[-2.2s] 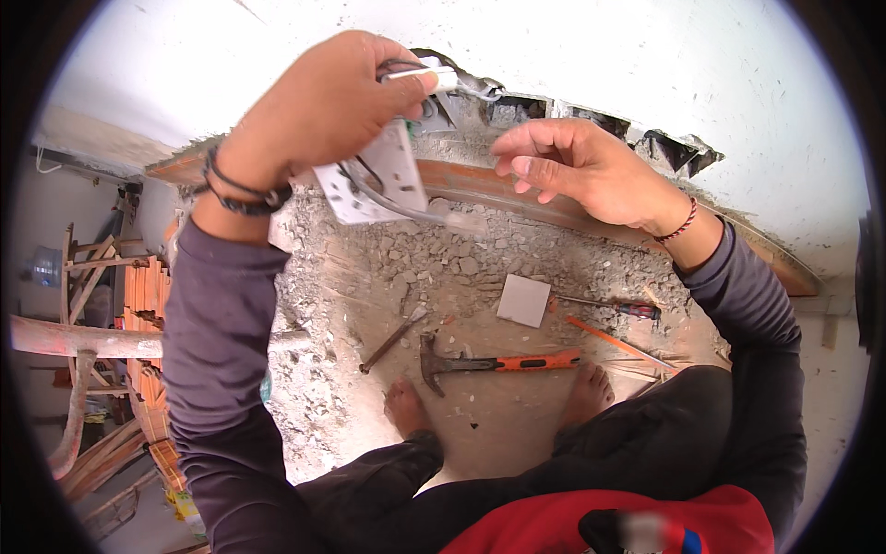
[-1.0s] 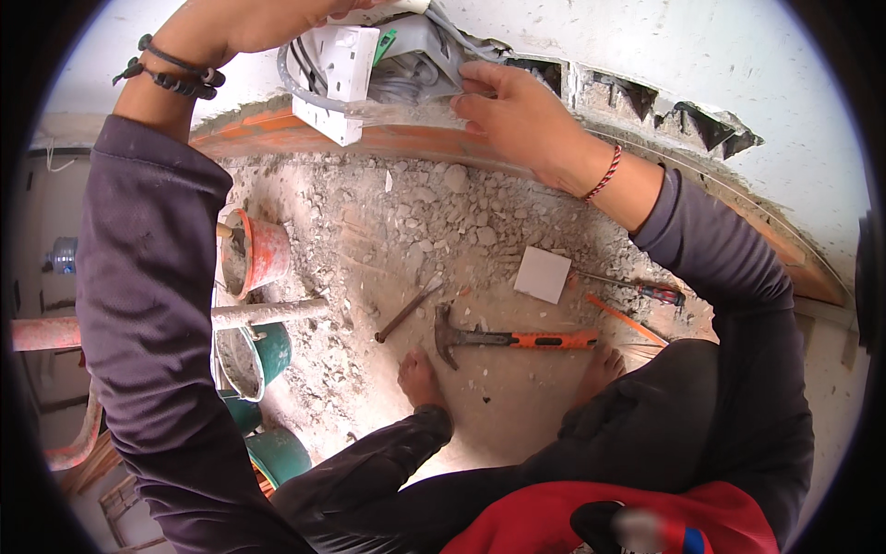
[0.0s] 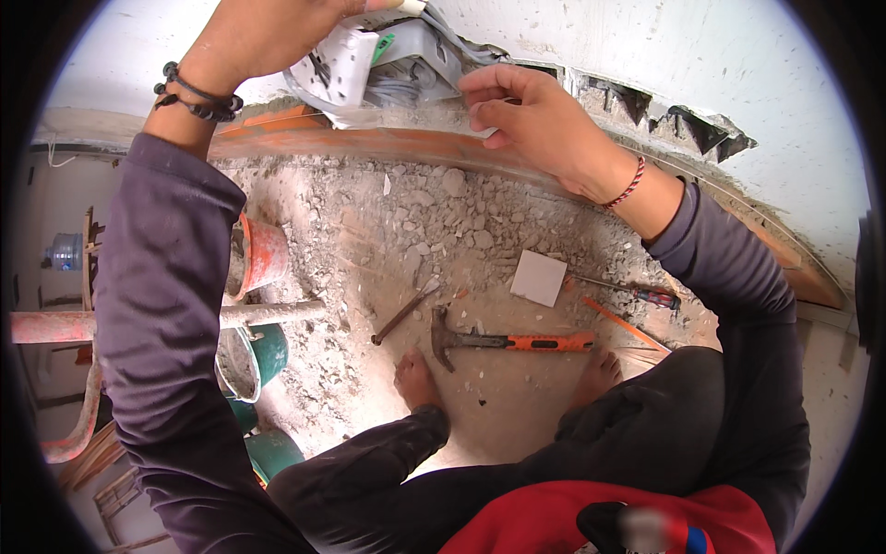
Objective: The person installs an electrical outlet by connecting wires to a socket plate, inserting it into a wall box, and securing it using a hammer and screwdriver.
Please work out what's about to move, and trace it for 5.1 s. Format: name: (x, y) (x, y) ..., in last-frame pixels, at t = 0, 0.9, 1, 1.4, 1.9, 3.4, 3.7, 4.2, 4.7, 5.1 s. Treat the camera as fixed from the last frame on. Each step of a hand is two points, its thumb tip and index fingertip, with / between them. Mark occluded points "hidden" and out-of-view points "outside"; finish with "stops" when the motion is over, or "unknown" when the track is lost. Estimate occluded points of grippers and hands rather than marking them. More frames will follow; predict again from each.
white socket plate with wires: (335, 66) (388, 144) (385, 141) (431, 181) (583, 190) (505, 177) stops
left hand: outside (407, 11)/(405, 19) (413, 9)/(410, 17) (440, 87)/(426, 51) (529, 170)/(488, 118) (349, 478)/(343, 446) (363, 452)/(374, 427) (346, 403)/(402, 380) (360, 405)/(368, 403) (327, 368)/(334, 384)
right hand: (478, 112)/(462, 91) (586, 274)/(592, 275) (600, 290)/(608, 288) (605, 286)/(611, 281) (593, 190)/(587, 195) (567, 312)/(543, 359) (552, 381)/(558, 371) (538, 512)/(543, 497) (595, 511)/(594, 512) (642, 454)/(641, 451)

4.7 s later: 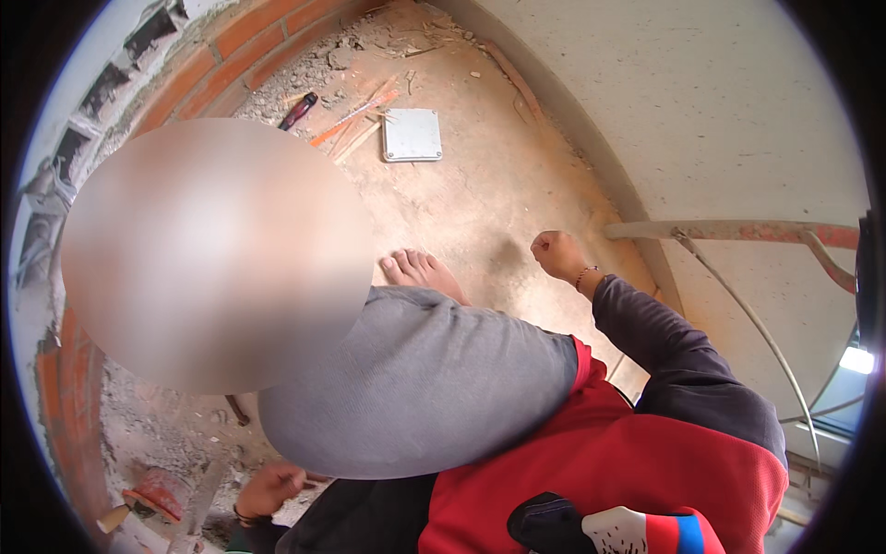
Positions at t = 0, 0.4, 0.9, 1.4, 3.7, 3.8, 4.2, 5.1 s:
claw hammer with orange handle: (260, 299) (260, 299) (260, 299) (260, 299) (332, 270) (332, 265) (304, 208) (55, 279)
left hand: (299, 476)/(310, 468) (251, 492)/(279, 495) (246, 457)/(272, 456) (345, 489)/(358, 486) unknown
right hand: (533, 244)/(535, 247) (474, 177)/(471, 179) (413, 93)/(409, 94) (342, 119)/(339, 119) (378, 268)/(375, 256) (379, 264)/(375, 252) (370, 228)/(373, 221) (171, 211)/(168, 193)

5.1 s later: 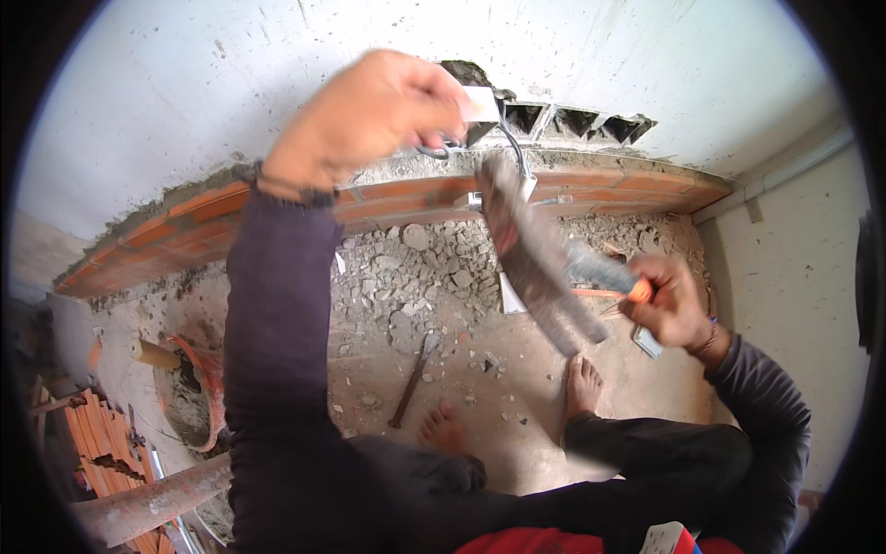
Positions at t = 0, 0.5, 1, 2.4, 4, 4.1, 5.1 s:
grey junction box with cables: (471, 111) (425, 86) (433, 96) (433, 113) (455, 106) stops
claw hammer with orange handle: (588, 267) (562, 351) (556, 338) (558, 349) (558, 349) (558, 349) (554, 356)
rusty steel chisel: (414, 381) (414, 381) (414, 381) (414, 381) (414, 381) (414, 381) (428, 325)
small metal nail: (451, 65) (445, 78) (418, 62) hidden hidden hidden hidden
left hand: (482, 117)/(472, 123) (465, 82)/(461, 89) (428, 56)/(408, 62) (418, 51)/(425, 62) (412, 286)/(403, 292) (417, 302)/(407, 308) (432, 352)/(424, 353)
right hand: (625, 311)/(630, 299) (604, 365)/(606, 354) (601, 351)/(601, 340) (519, 189)/(532, 184) (516, 144)/(517, 135) (523, 177)/(524, 168) (579, 358)/(584, 348)

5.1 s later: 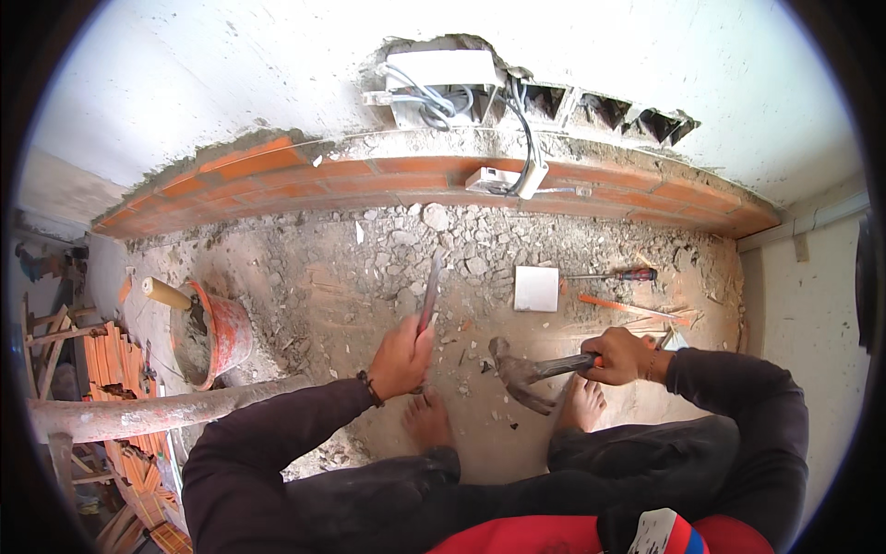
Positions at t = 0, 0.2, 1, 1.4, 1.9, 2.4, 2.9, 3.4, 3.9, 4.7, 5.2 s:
claw hammer with orange handle: (561, 366) (602, 321) (564, 364) (544, 399) (534, 284) (527, 391) (541, 396) (542, 318) (553, 276) (547, 341) (568, 359)
rusty steel chisel: (428, 307) (441, 205) (426, 119) (424, 110) (418, 97) (421, 125) (418, 111) (426, 121) (426, 110) (416, 125) (396, 336)
left hand: (428, 335)/(421, 335) (432, 194)/(457, 221) (418, 75)/(440, 99) (414, 69)/(437, 93) (413, 61)/(429, 83) (419, 76)/(439, 104) (419, 72)/(437, 98) (423, 77)/(440, 107) (426, 68)/(444, 96) (415, 82)/(429, 108) (399, 349)/(384, 348)
right hand: (584, 373)/(593, 363) (596, 337)/(604, 333) (577, 365)/(599, 318) (561, 377)/(609, 309) (553, 322)/(622, 278) (557, 384)/(606, 319) (564, 379)/(610, 318) (565, 339)/(612, 282) (574, 309)/(633, 275) (572, 344)/(621, 297) (581, 369)/(595, 350)

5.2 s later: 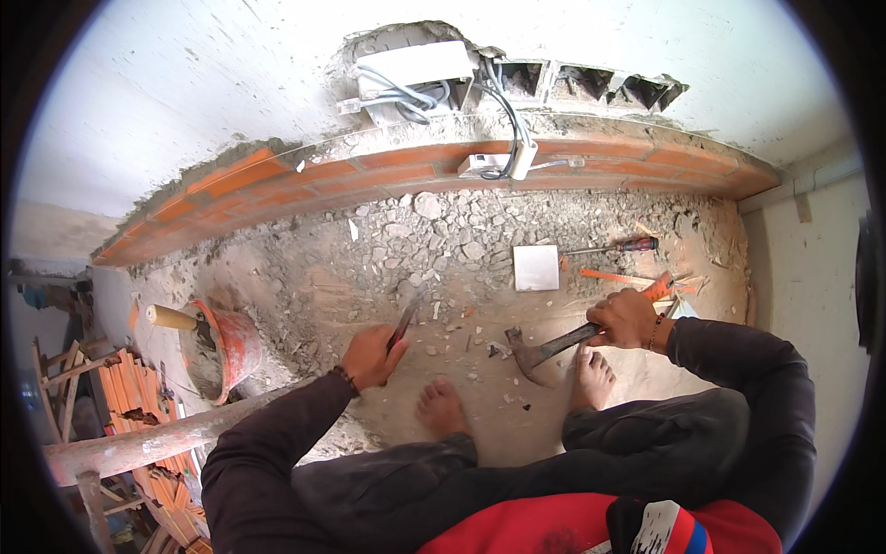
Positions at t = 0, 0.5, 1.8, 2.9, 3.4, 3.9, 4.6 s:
grey junction box with cables: (415, 79) (415, 79) (383, 82) (395, 87) (396, 91) (395, 92) (402, 87)
rusty steel chisel: (401, 330) (387, 355) stops
left hand: (406, 342)/(391, 342) (385, 340)/(370, 345) (363, 74)/(364, 110) (361, 75)/(364, 94) (354, 74)/(360, 101) (361, 74)/(361, 102) (355, 74)/(366, 92)
right hand: (589, 346)/(602, 325) (592, 333)/(603, 315) (446, 52)/(461, 48) (488, 73)/(496, 71) (461, 76)/(482, 69) (449, 74)/(479, 75) unknown

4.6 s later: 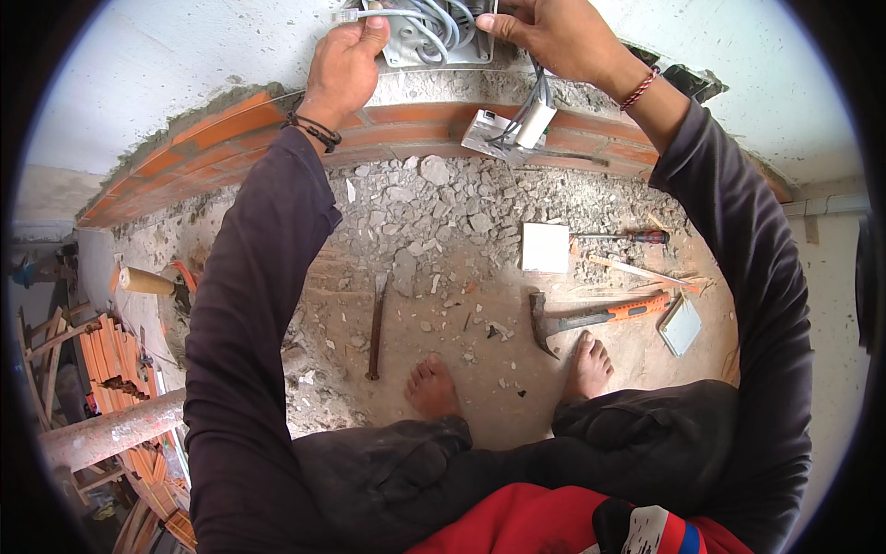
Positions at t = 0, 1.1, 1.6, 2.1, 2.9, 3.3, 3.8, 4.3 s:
grey junction box with cables: (435, 28) (435, 28) (432, 28) (438, 30) (434, 28) (437, 27) (455, 29) (468, 29)
left hand: (374, 17)/(382, 40) (373, 20)/(383, 42) (379, 17)/(378, 51) (378, 18)/(383, 48) (375, 17)/(390, 40) (380, 17)/(383, 46) (407, 22)/(389, 56) (403, 39)/(386, 64)

